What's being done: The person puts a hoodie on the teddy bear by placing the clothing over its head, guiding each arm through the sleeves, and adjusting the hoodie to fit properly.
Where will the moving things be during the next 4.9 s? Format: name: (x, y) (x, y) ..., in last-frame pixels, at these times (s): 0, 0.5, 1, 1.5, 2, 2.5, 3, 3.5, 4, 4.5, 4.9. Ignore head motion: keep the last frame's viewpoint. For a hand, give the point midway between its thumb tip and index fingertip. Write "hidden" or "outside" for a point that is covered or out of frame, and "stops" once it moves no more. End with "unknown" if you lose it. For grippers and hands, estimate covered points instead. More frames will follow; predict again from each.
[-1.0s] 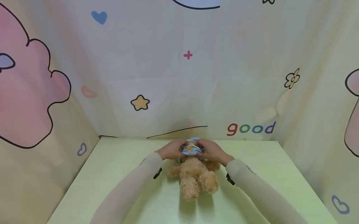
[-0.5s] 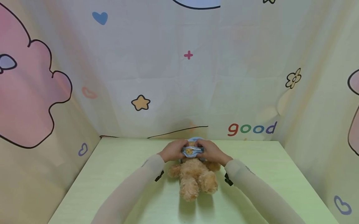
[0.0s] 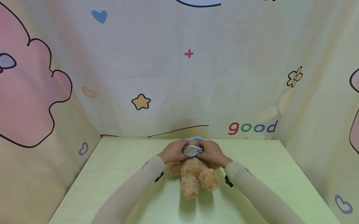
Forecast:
tan teddy bear: (194, 168) (194, 168) (195, 168) (193, 166) (193, 165) (193, 166) (195, 167) (193, 165) (188, 166) (190, 163) (184, 163)
small light blue hoodie: (192, 149) (193, 150) (195, 152) (194, 152) (193, 151) (193, 153) (193, 153) (191, 148) (192, 144) (189, 135) (189, 138)
left hand: (190, 150) (189, 149) (192, 150) (191, 148) (188, 148) (186, 157) (179, 150) (184, 150) (181, 144) (181, 147) (181, 142)
right hand: (197, 149) (197, 150) (199, 152) (199, 151) (200, 149) (204, 154) (207, 153) (200, 156) stops

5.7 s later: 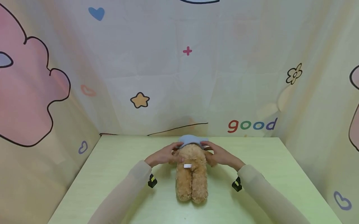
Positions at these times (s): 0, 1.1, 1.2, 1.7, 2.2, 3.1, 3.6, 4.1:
tan teddy bear: (192, 162) (191, 170) (191, 171) (191, 172) (190, 167) (189, 173) (188, 175) (189, 176)
small light blue hoodie: (191, 140) (191, 150) (192, 151) (193, 153) (191, 146) (192, 152) stops
left hand: (186, 148) (184, 160) (185, 160) (185, 163) (183, 148) (186, 145) (186, 147) (189, 148)
right hand: (202, 146) (199, 163) (200, 165) (203, 165) (201, 141) (198, 145) (198, 149) (200, 149)

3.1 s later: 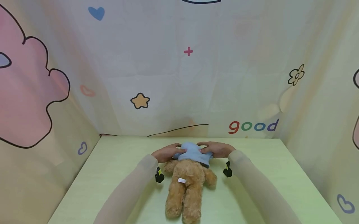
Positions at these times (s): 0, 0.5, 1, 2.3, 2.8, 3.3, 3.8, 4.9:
tan teddy bear: (189, 175) (188, 177) (190, 178) (188, 173) (189, 174) (196, 174) stops
left hand: (187, 146) (187, 148) (189, 150) (187, 146) (188, 149) (187, 150) (190, 159) (193, 161)
right hand: (199, 146) (199, 151) (201, 150) (202, 148) (204, 150) (204, 147) (207, 154) (202, 155)

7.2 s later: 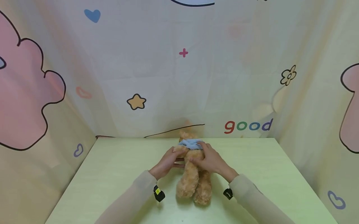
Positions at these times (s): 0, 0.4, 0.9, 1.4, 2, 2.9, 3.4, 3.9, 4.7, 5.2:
tan teddy bear: (194, 165) (189, 162) (193, 164) (194, 166) (195, 166) (190, 168) (188, 169) (189, 166) (184, 164) (189, 162)
small light blue hoodie: (191, 144) (198, 148) (189, 150) (190, 151) (193, 153) (190, 155) (187, 157) (188, 157) (185, 155) (190, 155)
left hand: (186, 147) (187, 140) (183, 158) (179, 165) (185, 159) (180, 161) (177, 166) (178, 163) (174, 163) (180, 160)
right hand: (195, 148) (198, 146) (203, 148) (206, 149) (205, 158) (203, 161) (200, 163) (203, 159) (197, 159) (205, 157)

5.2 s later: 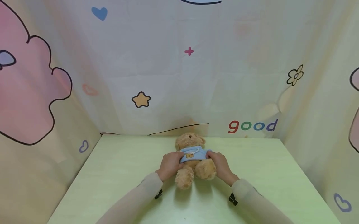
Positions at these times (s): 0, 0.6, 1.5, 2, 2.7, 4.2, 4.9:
left hand: (183, 159) (187, 154) (187, 149) (188, 151) (188, 152) (186, 148) (184, 147)
right hand: (209, 156) (205, 156) (206, 151) (206, 150) (208, 148) (205, 151) (205, 154)

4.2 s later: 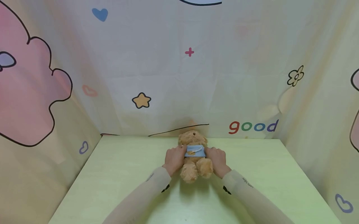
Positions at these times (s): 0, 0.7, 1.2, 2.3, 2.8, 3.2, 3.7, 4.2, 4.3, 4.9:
left hand: (186, 149) (184, 148) (188, 148) (192, 155) (194, 156) (199, 159) unknown

